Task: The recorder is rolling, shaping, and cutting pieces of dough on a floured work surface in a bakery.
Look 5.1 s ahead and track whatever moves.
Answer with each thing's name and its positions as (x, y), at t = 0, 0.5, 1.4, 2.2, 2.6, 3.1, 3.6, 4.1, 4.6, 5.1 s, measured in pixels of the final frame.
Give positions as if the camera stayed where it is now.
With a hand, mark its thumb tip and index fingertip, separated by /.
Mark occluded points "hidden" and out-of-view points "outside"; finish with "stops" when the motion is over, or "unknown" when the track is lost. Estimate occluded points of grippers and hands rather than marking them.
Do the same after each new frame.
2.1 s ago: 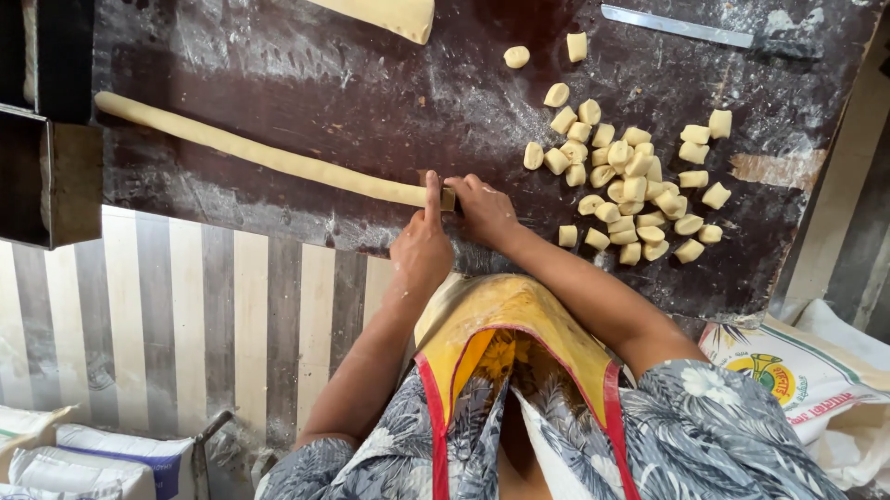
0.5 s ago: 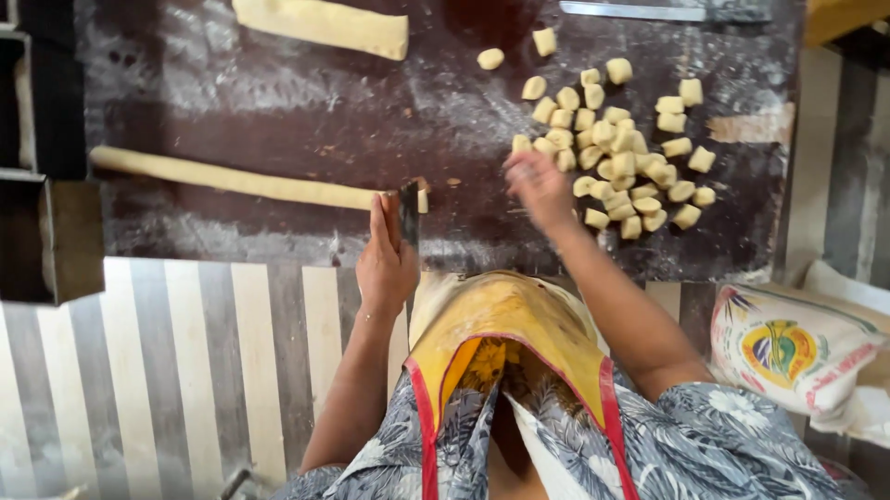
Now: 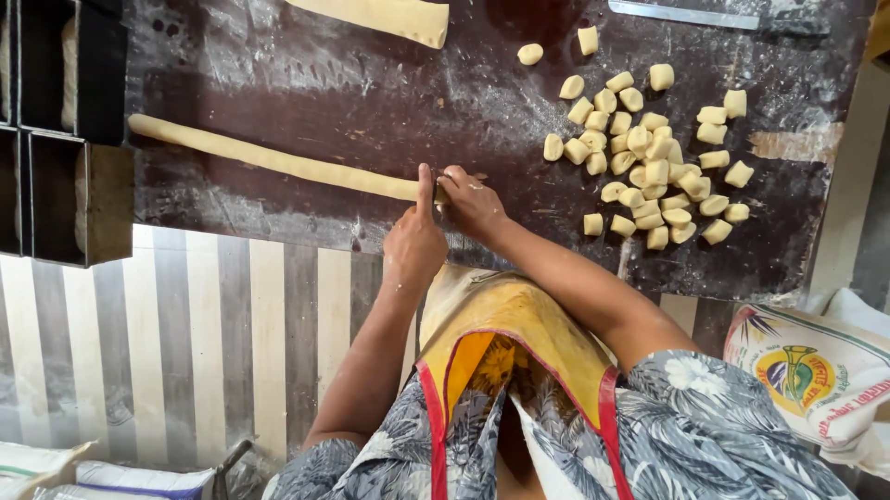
metal dough scraper: (435, 199) (420, 201) (411, 200) (414, 201) (423, 203) (405, 195) (406, 192) (400, 189) (373, 190) (397, 180)
handful of cut dough pieces: (442, 196) (467, 198) (424, 197) (685, 139) hidden hidden hidden hidden hidden hidden
handful of cut dough pieces: hidden hidden hidden hidden hidden (426, 191) (427, 192) (415, 190) (424, 193) (468, 204)
left hand: (428, 227)/(418, 165) (418, 232)/(401, 165) (407, 231)/(393, 168) (408, 207)/(394, 145) (411, 228)/(413, 184) (396, 225)/(380, 160) (401, 215)/(387, 155) (397, 213)/(386, 152) (372, 228)/(358, 164) (389, 209)/(385, 148)
right hand: (446, 207)/(440, 180) (460, 196)/(458, 185) (422, 210)/(426, 179) (701, 134)/(707, 106) (570, 177)/(565, 161) (421, 211)/(420, 175) (425, 205)/(422, 180) (415, 205)/(414, 175) (406, 196)/(415, 188) (461, 190)/(457, 193)

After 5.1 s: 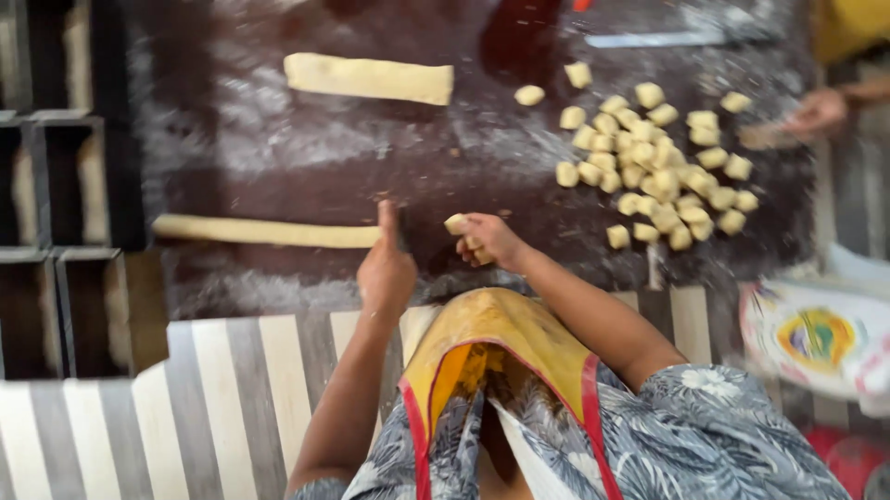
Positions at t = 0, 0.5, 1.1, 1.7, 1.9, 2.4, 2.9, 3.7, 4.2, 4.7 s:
metal dough scraper: (400, 229) (394, 231) (383, 222) (379, 235) (372, 232) (357, 233) (360, 228) (357, 249) (347, 257) (333, 255)
handful of cut dough pieces: hidden (408, 225) (393, 229) (389, 234) (383, 237) (366, 231) (518, 231) hidden hidden hidden
handful of cut dough pieces: hidden hidden hidden hidden hidden hidden hidden (369, 235) (354, 253) (375, 242)
left hand: (398, 257)/(384, 201) (387, 260)/(362, 210) (387, 253)/(366, 200) (378, 261)/(357, 207) (371, 256)/(347, 203) (357, 260)/(335, 203) (360, 255)/(343, 199) (340, 271)/(320, 232) (348, 287)/(327, 229) (339, 288)/(311, 233)
right hand: (459, 225)/(454, 228) (533, 213)/(530, 203) (400, 245)/(391, 215) (387, 249)/(383, 215) (387, 249)/(388, 224) (366, 247)/(368, 213) (520, 218)/(506, 198) (414, 246)/(413, 216) (366, 267)/(356, 236) (377, 246)/(375, 232)

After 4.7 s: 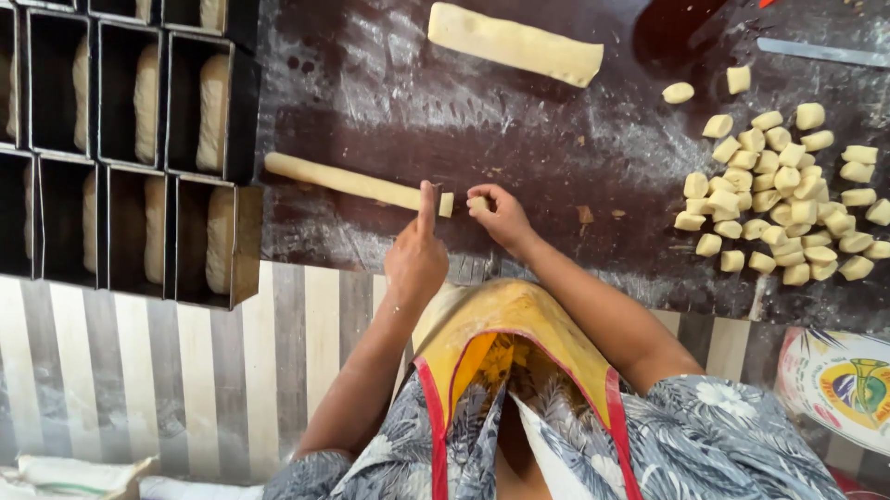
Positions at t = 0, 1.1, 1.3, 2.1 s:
handful of cut dough pieces: (477, 206) (447, 200) (502, 200) (694, 153)
left hand: (432, 242)/(422, 182) (432, 212)/(424, 151) (435, 217)/(433, 156) (421, 228)/(413, 166)
right hand: (467, 210)/(467, 196) (439, 213)/(447, 189) (495, 199)/(496, 192) (446, 217)/(444, 178)

